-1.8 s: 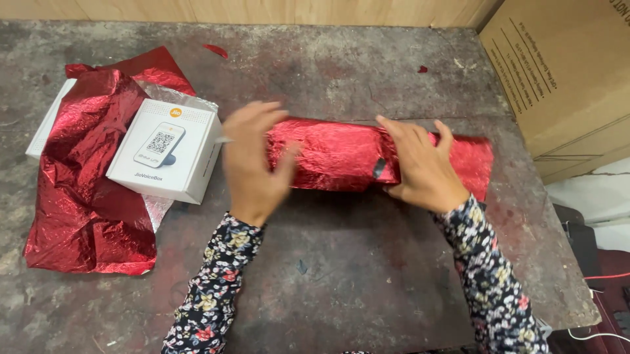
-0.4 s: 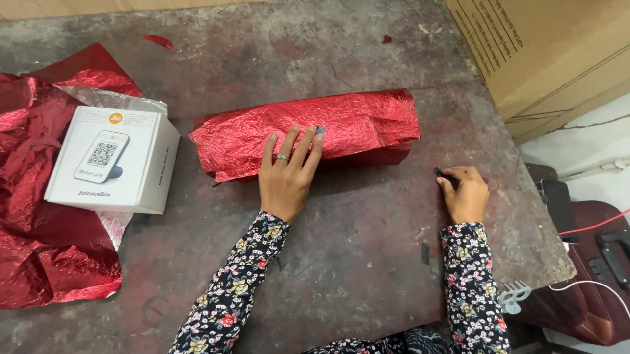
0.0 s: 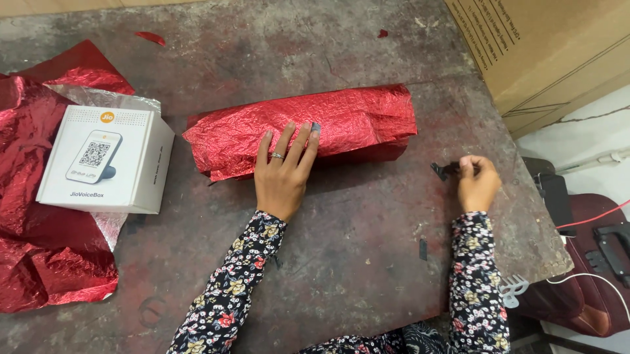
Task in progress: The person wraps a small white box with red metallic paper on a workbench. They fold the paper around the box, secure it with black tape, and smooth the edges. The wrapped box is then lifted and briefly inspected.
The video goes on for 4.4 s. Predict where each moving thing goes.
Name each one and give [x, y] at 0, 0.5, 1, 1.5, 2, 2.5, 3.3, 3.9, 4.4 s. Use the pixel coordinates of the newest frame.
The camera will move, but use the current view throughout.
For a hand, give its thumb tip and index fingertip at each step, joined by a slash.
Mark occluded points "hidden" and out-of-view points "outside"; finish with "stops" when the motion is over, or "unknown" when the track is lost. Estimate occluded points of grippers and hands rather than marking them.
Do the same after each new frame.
strip of black tape: [455, 167] [374, 179] [342, 184] [334, 186] [336, 193] [331, 193] [333, 168] [326, 154] [330, 165]
left hand: [306, 157]/[315, 131] [360, 184]/[353, 169] [332, 191]/[329, 187] [323, 190]/[322, 189] [327, 197]/[325, 195] [318, 196]/[319, 195] [322, 200]/[305, 179] [297, 169]/[302, 156] [314, 184]/[300, 175]
right hand: [465, 158]/[465, 160] [394, 170]/[385, 170] [353, 179]/[348, 178] [352, 182]/[347, 181] [346, 187]/[343, 185] [346, 188]/[342, 188] [347, 184]/[347, 178] [338, 164]/[338, 159] [343, 164]/[345, 161]

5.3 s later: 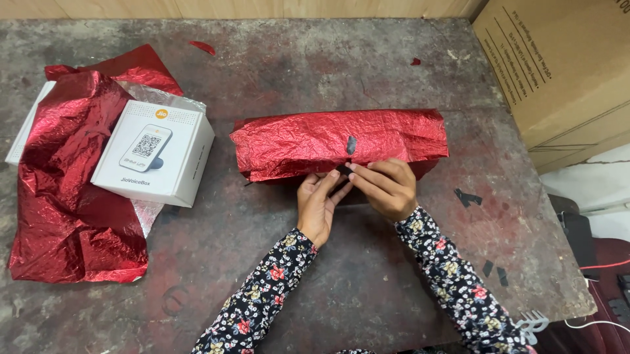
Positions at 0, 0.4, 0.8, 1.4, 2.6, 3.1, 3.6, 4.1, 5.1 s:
strip of black tape: [344, 169] [342, 171] [343, 170] [346, 169] [362, 172] [361, 176] [354, 172] stops
left hand: [334, 173]/[335, 168] [332, 175]/[335, 168] [333, 177]/[333, 168] [336, 174]/[339, 167] [342, 193]/[338, 195] [354, 163]/[361, 121] [355, 157]/[361, 128] [352, 161]/[361, 129] [344, 159]/[362, 128]
right hand: [360, 177]/[353, 172] [360, 174]/[351, 172] [361, 175]/[351, 170] [361, 177]/[353, 170] [373, 178]/[376, 175] [369, 182]/[372, 178] [361, 175]/[365, 171] [361, 173]/[366, 170] [358, 175]/[365, 176]

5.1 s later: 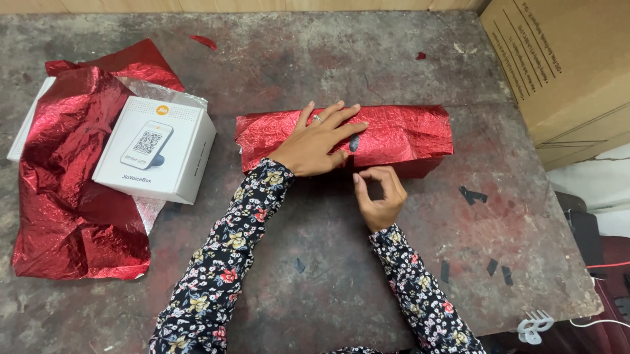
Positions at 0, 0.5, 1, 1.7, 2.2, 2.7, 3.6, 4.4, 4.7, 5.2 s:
box wrapped in red metallic paper: [345, 141] [344, 134] [344, 121] [331, 146] [336, 174] [337, 172] [333, 177] [332, 181] stops
strip of black tape: [354, 172] [361, 172] [357, 143] [351, 101] [355, 127] [352, 122] [341, 122] [340, 131] [352, 127] [354, 127]
left hand: [345, 156]/[363, 124] [343, 144]/[359, 120] [342, 121]/[340, 99] [310, 159]/[323, 139] [318, 163]/[333, 130] [312, 135]/[316, 103] [325, 146]/[327, 138] [321, 166]/[332, 140] [324, 168]/[337, 144] [332, 174]/[335, 145]
right hand: [359, 173]/[366, 173] [365, 170]/[373, 171] [416, 127]/[413, 119] [366, 168]/[353, 98] [374, 160]/[353, 124] [356, 142]/[352, 120] [353, 144]/[343, 121] [360, 155]/[342, 130] [367, 155]/[354, 123] [363, 128]/[358, 123]

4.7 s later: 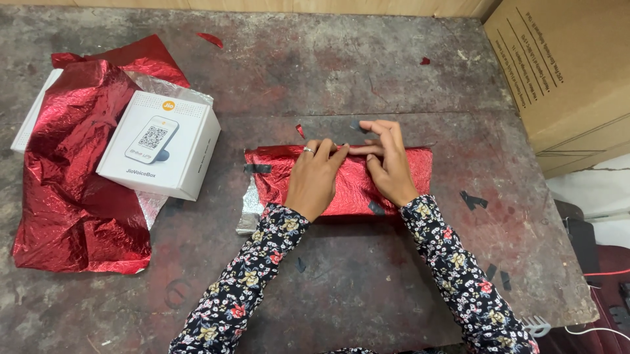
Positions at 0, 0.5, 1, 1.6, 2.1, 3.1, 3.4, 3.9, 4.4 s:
strip of black tape: [361, 128] [362, 128] [341, 150] stops
left hand: [332, 168]/[346, 144] [339, 174]/[344, 145] [345, 179]/[342, 153] [346, 179]/[345, 163] [335, 183]/[337, 154] [313, 176]/[322, 148] [321, 183]/[328, 157] stops
right hand: [374, 156]/[363, 124] [372, 130]/[366, 124] [352, 146]/[353, 142] [349, 150]/[353, 145] [365, 148]/[353, 142] [366, 156]/[352, 139] [357, 150]/[351, 145] [361, 154]/[349, 148] [464, 162]/[463, 147]

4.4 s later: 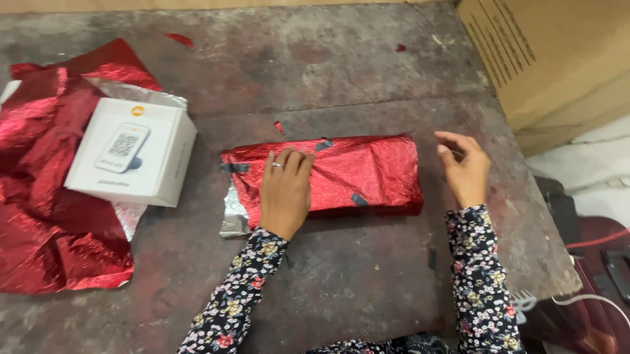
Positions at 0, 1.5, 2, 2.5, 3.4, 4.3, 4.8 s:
box wrapped in red metallic paper: [323, 178] [323, 173] [324, 180] [321, 185] [318, 186] [335, 129] [338, 143]
left hand: [306, 177]/[311, 153] [306, 174]/[310, 149] [296, 178]/[285, 146] [220, 179]/[203, 161] [236, 167]/[219, 160] [252, 190]/[215, 143] [326, 217]/[275, 123]
right hand: [442, 147]/[440, 133] [458, 180]/[460, 171] [378, 215]/[386, 188] [333, 225]/[327, 194] [324, 239]/[311, 162] [370, 138]/[345, 97] [369, 189]/[348, 144]

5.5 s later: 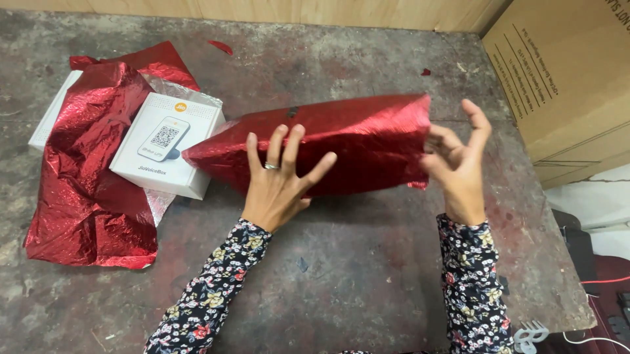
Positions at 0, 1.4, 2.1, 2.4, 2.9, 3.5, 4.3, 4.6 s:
box wrapped in red metallic paper: [320, 148] [354, 138] [340, 138] [304, 126] [321, 139] [355, 159] [374, 143] [381, 147]
strip of black tape: [291, 112] [402, 148] [366, 159] [353, 163] hidden hidden hidden hidden
left hand: [307, 198]/[333, 152] [301, 157]/[311, 119] [312, 179]/[303, 130] [286, 168]/[286, 137] [306, 182]/[295, 138] [316, 139]/[279, 88] [268, 133]/[230, 103] [338, 185]/[297, 103]
right hand: [429, 151]/[467, 102] [399, 164]/[396, 129] [351, 198]/[395, 133] [372, 177]/[385, 147] [369, 192]/[407, 126] [370, 198]/[407, 129] [389, 186]/[433, 132] [382, 194]/[397, 143]

